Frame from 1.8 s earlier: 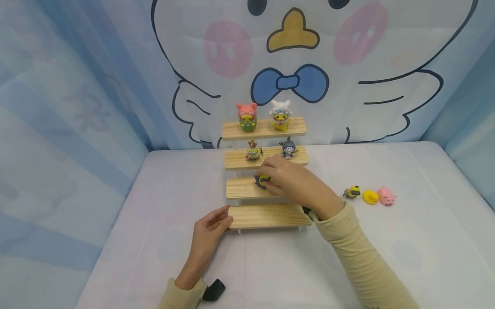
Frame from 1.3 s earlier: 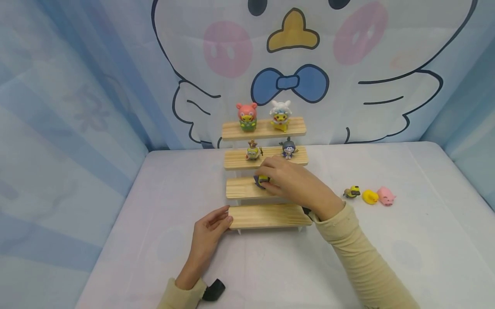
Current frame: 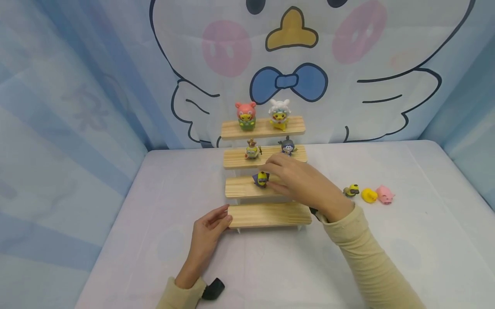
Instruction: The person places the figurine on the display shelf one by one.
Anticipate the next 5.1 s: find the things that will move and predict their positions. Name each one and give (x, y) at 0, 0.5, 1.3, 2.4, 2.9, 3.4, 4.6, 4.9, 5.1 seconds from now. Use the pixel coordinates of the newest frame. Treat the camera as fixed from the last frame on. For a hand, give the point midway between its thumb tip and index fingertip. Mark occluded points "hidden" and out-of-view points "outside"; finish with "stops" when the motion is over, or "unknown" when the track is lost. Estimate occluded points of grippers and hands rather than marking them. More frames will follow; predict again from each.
yellow and brown minion figurine: (352, 191) (352, 191) (352, 191) (352, 191) (352, 191) (352, 191) (346, 189) (341, 188) (337, 188)
right hand: (265, 179) (276, 179) (297, 181) (325, 186) (336, 189) (342, 191) (343, 191) (339, 189) (336, 190)

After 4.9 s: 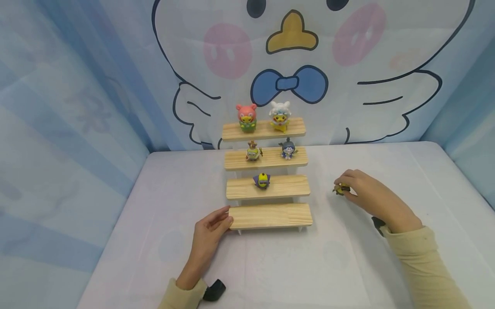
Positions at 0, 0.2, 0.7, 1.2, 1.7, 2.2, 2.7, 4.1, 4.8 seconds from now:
yellow and brown minion figurine: (341, 189) (337, 189) (331, 187) (323, 184) (316, 182) (311, 180) (301, 179) (293, 179) (294, 179)
right hand: (340, 191) (336, 191) (329, 190) (323, 187) (316, 184) (309, 182) (299, 182) (290, 180) (295, 179)

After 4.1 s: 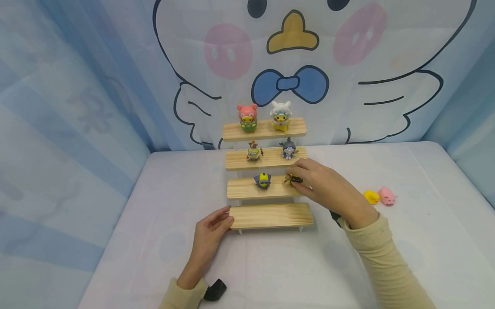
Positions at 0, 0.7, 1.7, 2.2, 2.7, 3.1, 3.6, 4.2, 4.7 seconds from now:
right hand: (290, 180) (296, 178) (322, 182) (338, 186) (351, 190) (357, 194) (363, 197) (365, 199) (368, 199)

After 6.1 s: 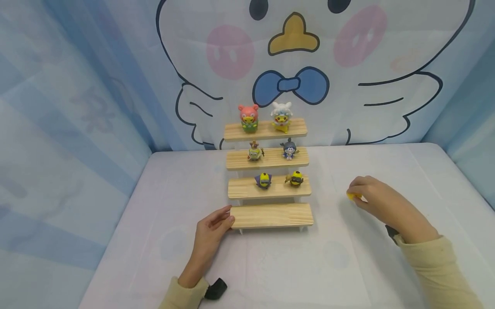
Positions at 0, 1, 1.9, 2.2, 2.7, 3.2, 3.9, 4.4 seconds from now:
yellow rubber duck: (353, 196) (336, 198) (313, 201) (310, 203) (297, 205) (283, 207) (269, 216) (266, 215)
right hand: (351, 199) (333, 204) (312, 204) (308, 204) (295, 205) (283, 208) (270, 217) (266, 219)

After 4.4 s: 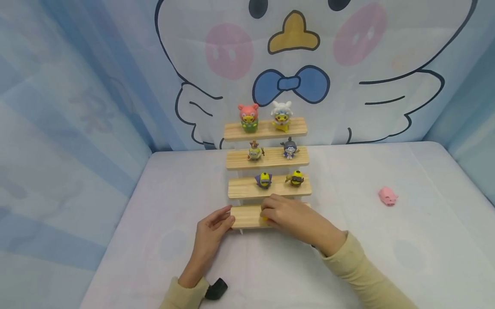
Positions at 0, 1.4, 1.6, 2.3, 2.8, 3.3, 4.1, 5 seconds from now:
right hand: (266, 219) (289, 212) (294, 211) (310, 209) (321, 207) (331, 204) (350, 200) (367, 198)

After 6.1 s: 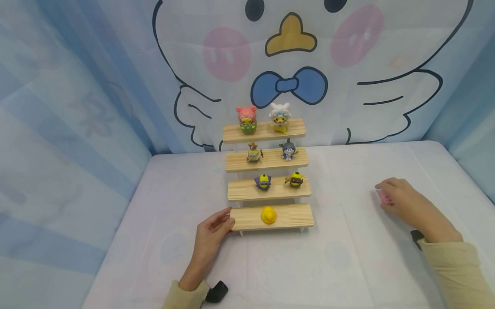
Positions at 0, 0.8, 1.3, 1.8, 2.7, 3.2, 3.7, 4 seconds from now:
pink pig toy: (386, 197) (386, 196) (387, 196) (377, 196) (357, 200) (347, 203) (336, 206) (329, 208)
right hand: (378, 196) (380, 195) (379, 195) (370, 196) (351, 201) (341, 205) (331, 208) (325, 210)

